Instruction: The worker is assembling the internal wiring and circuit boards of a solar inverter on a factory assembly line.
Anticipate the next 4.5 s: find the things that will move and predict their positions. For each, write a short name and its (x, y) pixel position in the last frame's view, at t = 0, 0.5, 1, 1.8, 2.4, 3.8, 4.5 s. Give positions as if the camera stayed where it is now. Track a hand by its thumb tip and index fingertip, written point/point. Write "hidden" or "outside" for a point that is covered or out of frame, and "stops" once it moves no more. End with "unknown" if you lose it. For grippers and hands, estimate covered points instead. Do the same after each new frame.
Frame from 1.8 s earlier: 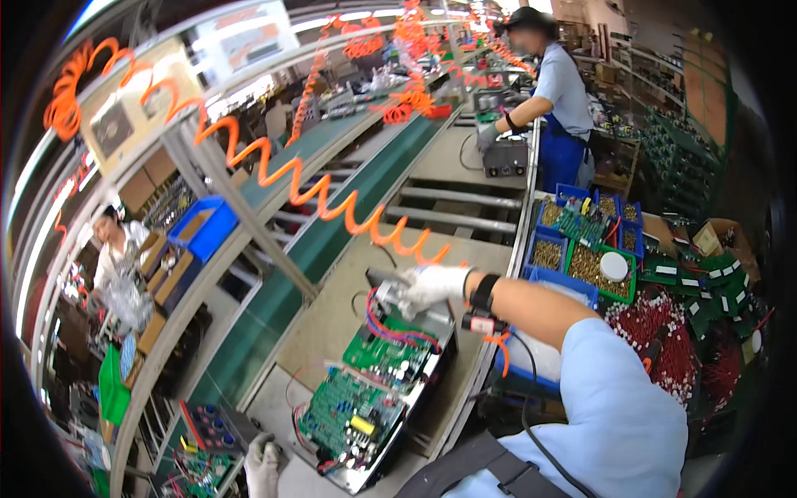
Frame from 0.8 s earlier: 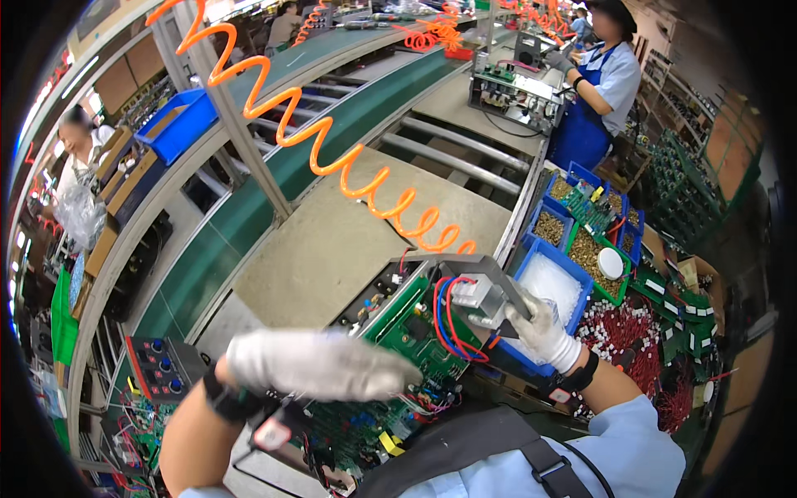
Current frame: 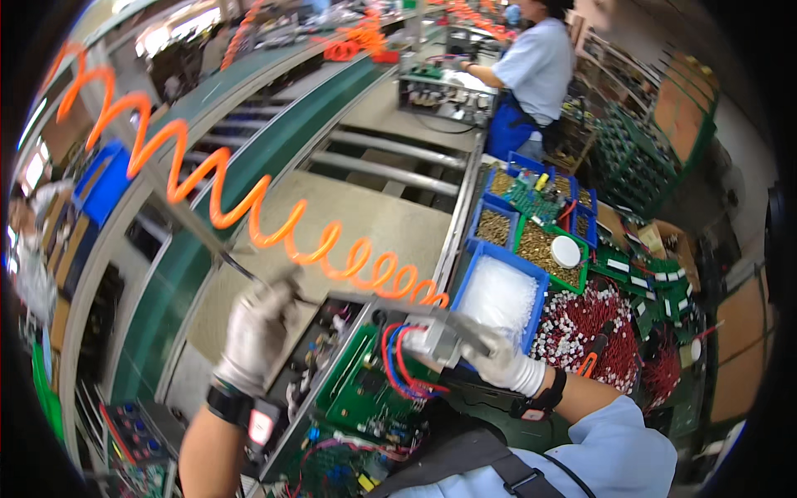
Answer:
open inverter chassis with green circuit boards: (349, 392) (365, 404) (323, 436) (309, 456) (295, 453) (315, 457) (338, 471)
black cable: (255, 279) (228, 442) (258, 433) (217, 351) (216, 376) (264, 379) (248, 425)
left hand: (282, 283)/(290, 261) (230, 454)/(220, 452) (256, 472)/(259, 472) (263, 472)/(251, 456) (260, 472)/(264, 473) outside outside
right hand: (464, 348)/(457, 315) (485, 334)/(479, 314) (297, 394)/(269, 363) (246, 456)/(242, 448) (258, 462)/(255, 456) (348, 471)/(335, 475) (283, 431)/(267, 430)

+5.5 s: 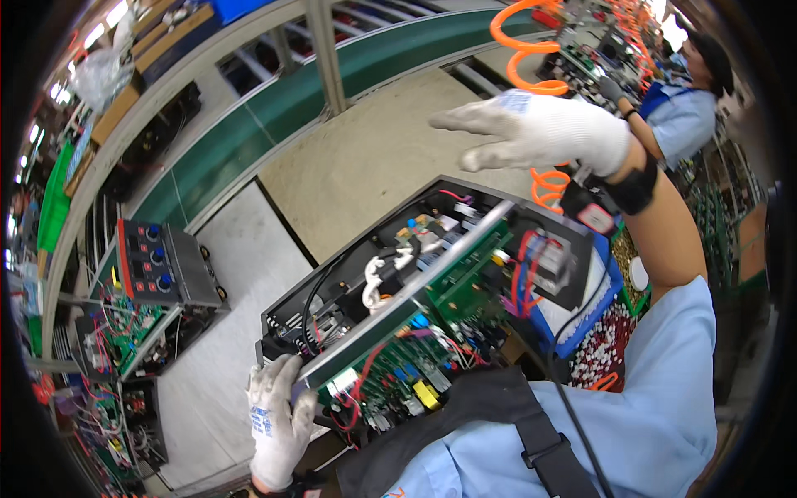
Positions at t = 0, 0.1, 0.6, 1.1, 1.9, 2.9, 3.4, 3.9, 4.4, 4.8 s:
open inverter chassis with green circuit boards: (405, 311) (401, 297) (358, 249) (358, 249) (358, 249) (358, 249) (358, 249) (358, 249) (358, 252) (357, 257)
bunch of white cable ties: hidden hidden hidden hidden hidden outside outside (323, 486) (314, 409) (269, 406)
left hand: (308, 392)/(296, 366) (280, 355)/(282, 347) (221, 275)/(219, 268) (373, 431)/(366, 398) outside outside outside (261, 470)/(277, 463) (280, 399)/(298, 389) (231, 387)/(251, 377)
right hand: (471, 165)/(445, 117) (536, 198)/(512, 141) (548, 243)/(547, 197) (546, 336)/(545, 325) (428, 409)/(415, 399) (412, 463)/(402, 450) (415, 456)/(405, 443) (416, 437)/(409, 403) (472, 170)/(469, 167) (496, 242)/(505, 219)

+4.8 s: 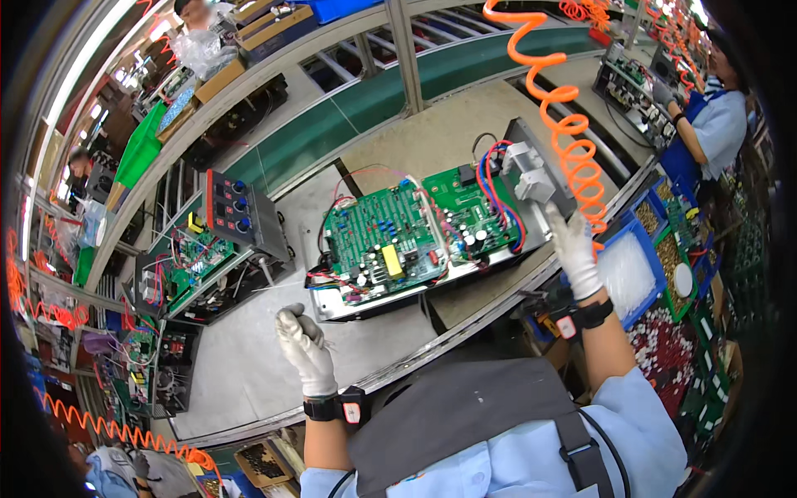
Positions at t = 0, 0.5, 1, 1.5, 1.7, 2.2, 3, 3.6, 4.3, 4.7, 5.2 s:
bunch of white cable ties: (318, 341) (405, 304) (402, 324) (306, 231) (308, 228) (269, 239) (431, 357) (514, 373) (607, 354) (671, 329) (648, 334)
red twisted wire with white plugs: hidden hidden hidden hidden hidden hidden hidden hidden (684, 320) (742, 307) hidden
left hand: (287, 314)/(308, 312) (399, 311)/(409, 319) (412, 331)/(414, 315) (315, 242)/(315, 249) (320, 239)/(323, 246) (274, 233)/(285, 235) (450, 369)/(451, 371) (533, 335)/(535, 339) (626, 349)/(619, 356) (686, 322)/(683, 314) (660, 325)/(652, 337)
right hand: (548, 226)/(556, 206) (449, 271)/(437, 257) (421, 306)/(411, 298) (367, 170)/(362, 150) (358, 187)/(356, 184) (383, 127)/(377, 104) (672, 402)/(672, 394) (648, 340)/(649, 335) (684, 325)/(682, 321) (741, 312)/(736, 306) (659, 335)/(658, 339)

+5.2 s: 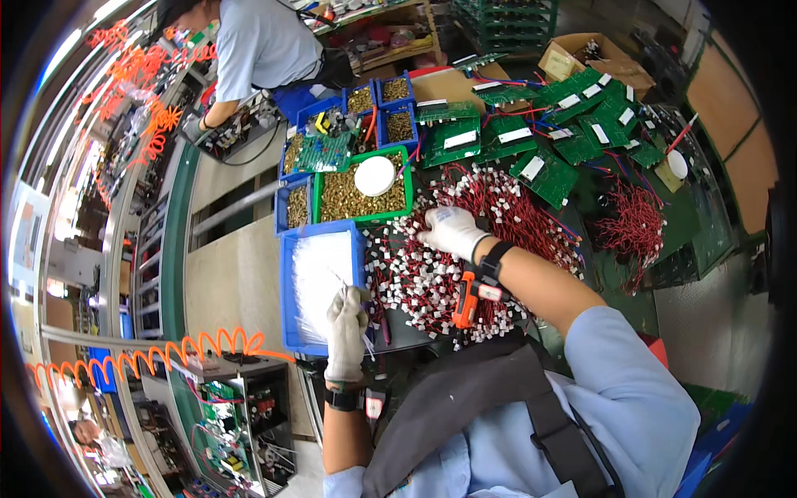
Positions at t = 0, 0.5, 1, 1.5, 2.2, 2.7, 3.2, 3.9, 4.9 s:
bunch of white cable ties: (354, 311) (386, 276) (395, 283) (384, 378) (302, 476) (268, 478) (251, 472) outside (246, 492)
red twisted wire with white plugs: hidden hidden hidden (388, 369) (268, 463) (247, 478) (241, 469) outside (254, 490)
red twisted wire with white plugs: hidden hidden hidden (529, 173) (311, 463) (259, 478) (219, 437) (228, 419) (192, 463)
left hand: (354, 287)/(370, 296) (399, 271)/(406, 278) (409, 280)/(414, 291) (383, 365)/(391, 361) (294, 471)/(297, 453) (269, 471)/(266, 465) (251, 467)/(251, 461) (255, 497)/(258, 491) (254, 488)/(249, 481)
right hand: (419, 233)/(430, 228) (412, 281)/(417, 273) (510, 211)/(514, 204) (537, 172)/(537, 174) (333, 448)/(334, 440) (276, 469)/(268, 462) (227, 428)/(224, 425) (226, 412)/(223, 409) (203, 462)/(203, 459)

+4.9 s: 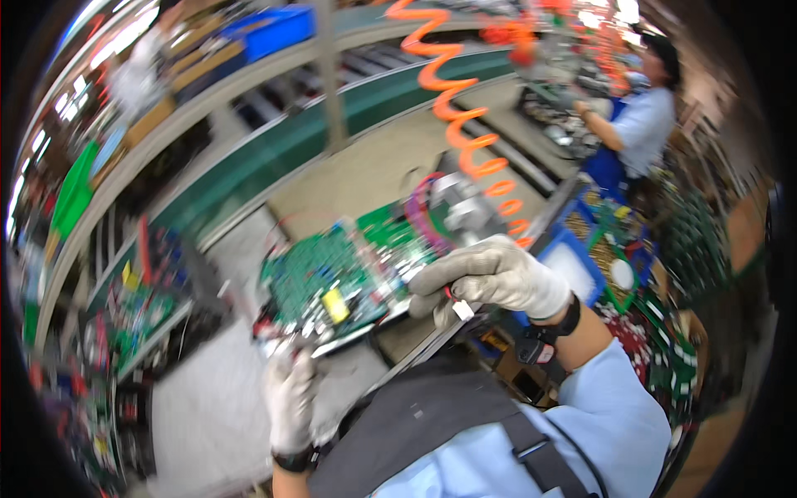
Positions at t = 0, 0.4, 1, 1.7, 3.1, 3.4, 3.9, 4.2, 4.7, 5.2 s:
bunch of white cable ties: (286, 351) (339, 382) (303, 383) (296, 377) (298, 374) (346, 301) (400, 316) (421, 299) (414, 300) (383, 329)
red twisted wire with white plugs: (301, 360) (321, 360) (273, 360) (266, 351) (262, 345) (350, 221) (375, 284) (393, 271) (373, 266) (349, 301)
red twisted wire with white plugs: (445, 286) (347, 326) (329, 290) (325, 288) (358, 289) (360, 278) stops
left hand: (313, 361)/(315, 346) (354, 385)/(354, 369) (317, 378)/(319, 369) (306, 370)/(314, 365) (309, 374)/(317, 367) (349, 310)/(340, 320) (415, 319)/(411, 338) (428, 292)/(431, 306) (433, 321)/(437, 322) (409, 333)/(413, 328)
right hand: (451, 302)/(416, 289) (360, 372)/(346, 361) (334, 333)/(334, 329) (335, 335)/(334, 329) (360, 345)/(357, 338) (321, 357)/(311, 350) (505, 300)/(487, 289) (469, 306)/(457, 287) (427, 316)/(414, 282) (433, 317)/(436, 309)

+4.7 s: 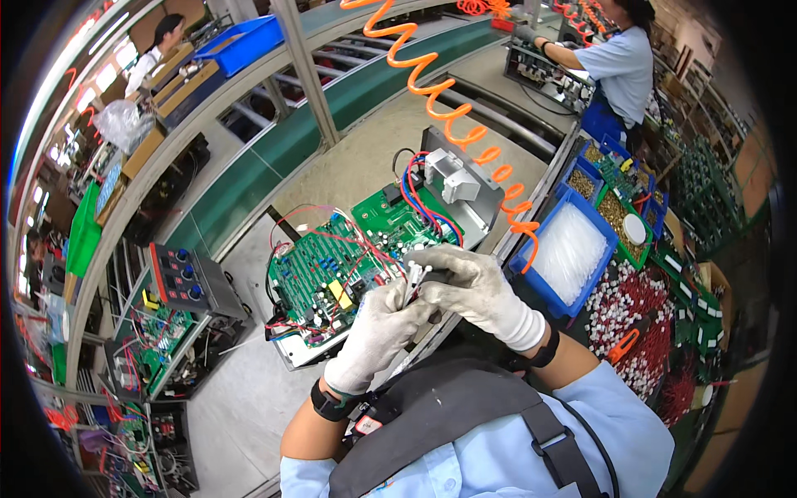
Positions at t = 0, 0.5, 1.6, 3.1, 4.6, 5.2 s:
bunch of white cable ties: (413, 279) (388, 311) (394, 281) (380, 313) (375, 285) (374, 315)
red twisted wire with white plugs: (370, 250) (352, 286) (383, 253) (377, 268) (375, 246) (372, 281)
left hand: (434, 297)/(439, 298) (411, 311)/(418, 307) (410, 293)/(401, 260) (395, 313)/(402, 304) (395, 277)/(401, 277) (391, 314)/(396, 311)
right hand: (426, 293)/(412, 261) (433, 293)/(437, 286) (441, 306)/(441, 299) (395, 245)/(394, 219) (409, 292)/(401, 240) (408, 263)/(396, 247)

